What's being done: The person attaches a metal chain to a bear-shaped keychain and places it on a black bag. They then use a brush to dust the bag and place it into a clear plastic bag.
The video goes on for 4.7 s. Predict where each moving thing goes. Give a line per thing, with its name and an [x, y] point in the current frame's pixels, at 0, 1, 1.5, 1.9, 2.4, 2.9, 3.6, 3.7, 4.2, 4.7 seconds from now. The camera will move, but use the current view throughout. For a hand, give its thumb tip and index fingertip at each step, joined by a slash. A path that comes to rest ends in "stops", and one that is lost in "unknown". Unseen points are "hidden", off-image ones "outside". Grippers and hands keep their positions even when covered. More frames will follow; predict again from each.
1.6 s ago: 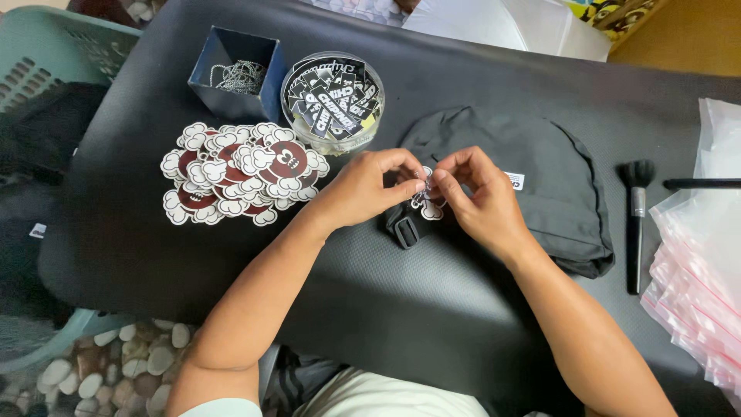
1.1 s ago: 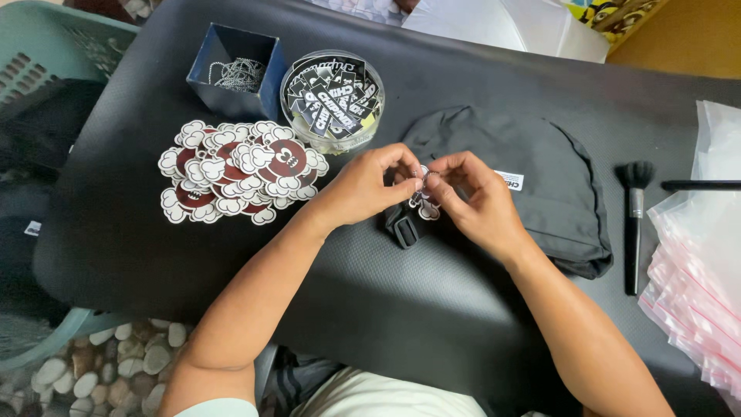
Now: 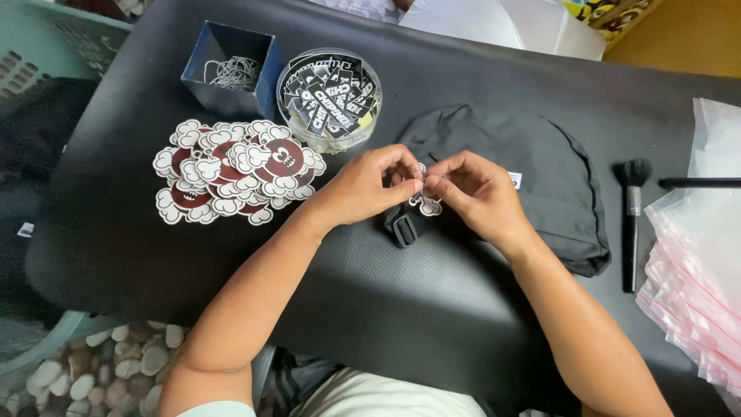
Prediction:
left hand: [417, 190]/[417, 180] [419, 184]/[421, 176] [420, 174]/[425, 173] [423, 183]/[424, 175] [420, 179]/[422, 178] [419, 183]/[423, 181] [417, 179]/[419, 177] [417, 179]/[419, 177] [418, 177]/[418, 174] [416, 184]/[418, 179]
right hand: [427, 183]/[429, 174] [434, 171]/[437, 164] [437, 169]/[442, 162] [441, 166]/[444, 161] [443, 170]/[445, 166] [441, 172]/[443, 167] [415, 196]/[425, 171] [414, 193]/[424, 172] [419, 193]/[423, 172] [423, 190]/[426, 168]

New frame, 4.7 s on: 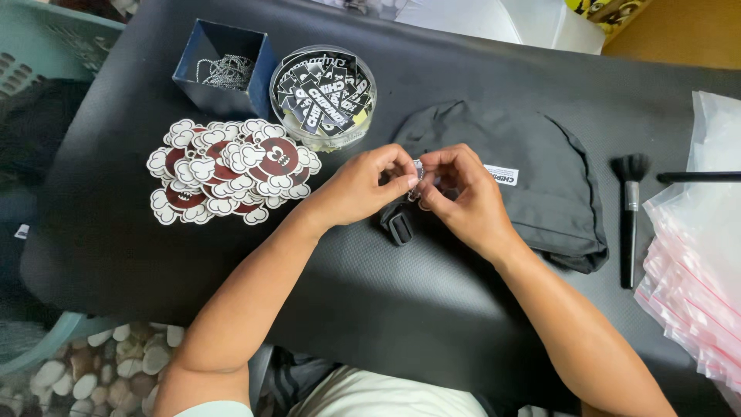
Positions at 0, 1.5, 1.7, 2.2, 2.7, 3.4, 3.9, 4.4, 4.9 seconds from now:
small metal ball chain: [418, 175] [417, 180] [420, 178] [423, 178] [411, 182] [407, 204] [398, 206] [397, 207] [395, 219]
left hand: [412, 182]/[413, 176] [410, 180]/[413, 176] [412, 179]/[416, 177] [410, 184]/[414, 179] [400, 196]/[393, 197] [396, 206]/[397, 210] [392, 207]/[393, 209] stops
right hand: [419, 188]/[421, 165] [420, 185]/[418, 175] [432, 180]/[428, 171] [431, 182]/[435, 173] [429, 183]/[423, 173] [414, 208]/[410, 192] [402, 213]/[403, 205] [407, 213]/[404, 203] [393, 213]/[399, 209]

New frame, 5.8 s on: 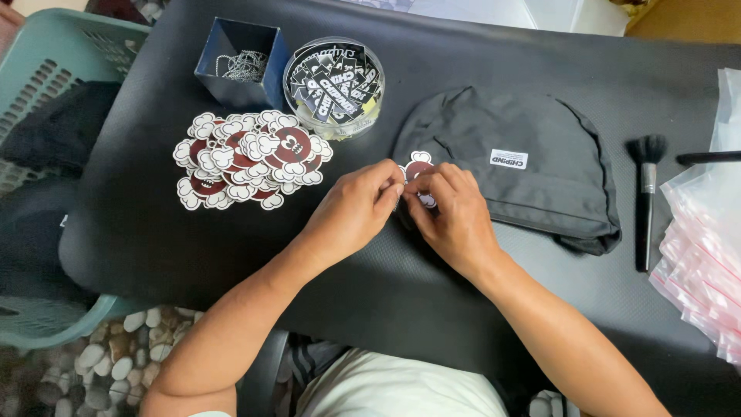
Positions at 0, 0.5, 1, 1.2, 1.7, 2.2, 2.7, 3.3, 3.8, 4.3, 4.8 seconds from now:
small metal ball chain: [403, 191] [405, 190] [406, 189] [405, 188] [408, 188] [413, 188] [416, 183] [414, 185] [415, 184] stops
left hand: [399, 187]/[401, 190] [403, 188]/[402, 187] [403, 189]/[400, 184] [401, 185]/[401, 177] [399, 188]/[394, 168] [405, 188]/[403, 172] [408, 183]/[409, 168] [406, 184]/[405, 168] [407, 183]/[410, 170] [408, 175]/[411, 159] [409, 173]/[412, 159]
right hand: [407, 193]/[411, 190] [407, 190]/[412, 189] [408, 189]/[412, 190] [408, 188]/[412, 188] [408, 190]/[414, 188] [411, 193]/[418, 189] [413, 188]/[423, 184] [413, 188]/[421, 187] [417, 191]/[425, 188] [423, 186]/[430, 182] [421, 189]/[427, 182]

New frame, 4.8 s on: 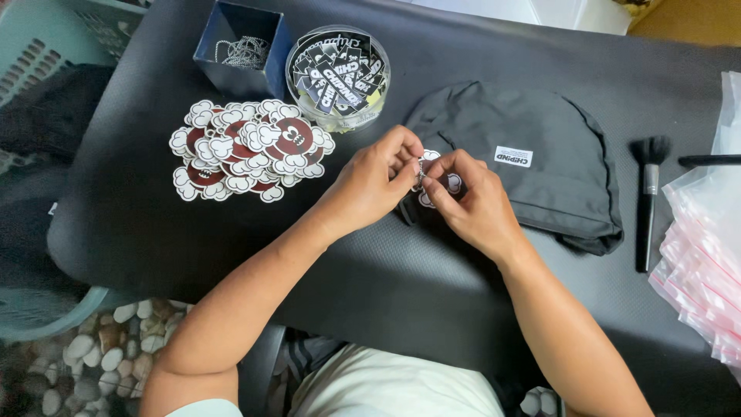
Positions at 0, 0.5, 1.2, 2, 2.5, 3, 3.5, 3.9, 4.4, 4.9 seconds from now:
left hand: [414, 168]/[417, 154] [414, 167]/[417, 155] [416, 167]/[417, 157] [411, 165]/[416, 153] [412, 173]/[420, 166] [412, 173]/[414, 171] stops

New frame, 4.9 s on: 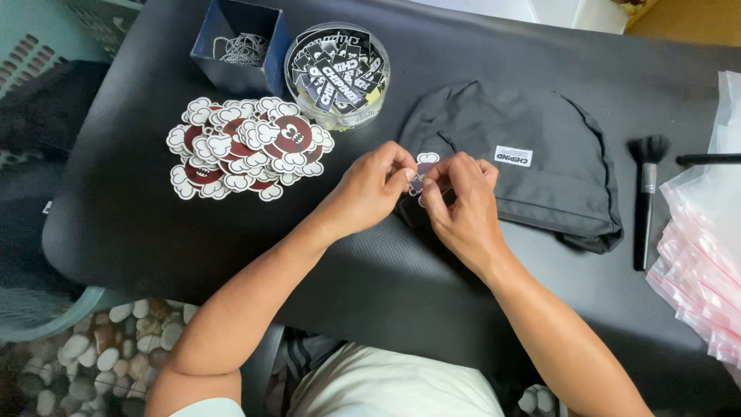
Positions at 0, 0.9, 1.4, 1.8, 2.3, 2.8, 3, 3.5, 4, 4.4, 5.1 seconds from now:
bear-shaped keychain tag: [425, 174] [432, 182] [449, 161] [441, 158] stops
black makeup brush: [646, 198] [646, 198] [646, 198] [646, 198] [646, 198] [646, 198] [646, 198] [643, 191] [661, 104] [533, 114] [586, 141]
left hand: [411, 172]/[413, 168] [414, 177]/[415, 170] [415, 170]/[421, 160] [414, 174]/[419, 168] [419, 183]/[418, 158] [425, 206]/[410, 170] [425, 207]/[411, 172] [423, 205]/[413, 167] [437, 127]/[424, 107] [430, 127]/[428, 106] [446, 120]/[429, 106]
right hand: [425, 182]/[429, 184] [413, 214]/[438, 155] [442, 198]/[449, 141] [445, 194]/[455, 154] [452, 182]/[469, 143] [476, 166]/[487, 143] [481, 168]/[492, 144] [637, 214]/[656, 206] [662, 156]/[675, 116] [559, 128]/[561, 119] [623, 129]/[613, 137]

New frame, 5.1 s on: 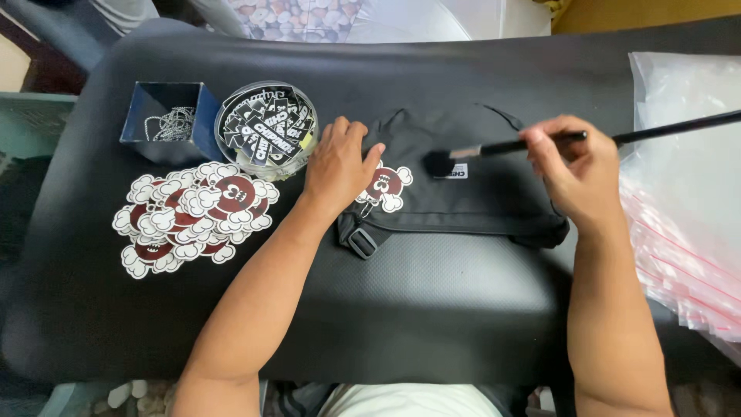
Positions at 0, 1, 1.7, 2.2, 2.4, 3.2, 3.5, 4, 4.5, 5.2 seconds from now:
black zippered bag: [453, 176] [453, 176] [453, 176] [453, 176] [453, 176] [453, 176] [453, 176] [477, 173] [484, 137] [434, 179]
black makeup brush: [500, 148] [571, 142] [452, 151] [456, 144] [530, 131] [602, 185] [600, 228] [600, 228] [600, 228] [583, 170]
left hand: [380, 148]/[362, 138] [382, 152]/[363, 137] [373, 128]/[356, 124] [378, 128]/[359, 126] [379, 136]/[360, 129] [389, 261]/[378, 210] [390, 252]/[384, 204] [387, 230]/[392, 205] [402, 219]/[368, 229] [393, 227]/[368, 189]
right hand: [532, 130]/[527, 138] [604, 110]/[602, 138] [478, 148]/[474, 145] [481, 149]/[474, 141] [550, 127]/[540, 130] [589, 228]/[583, 202] [541, 258]/[533, 206] [582, 199]/[612, 186] unknown

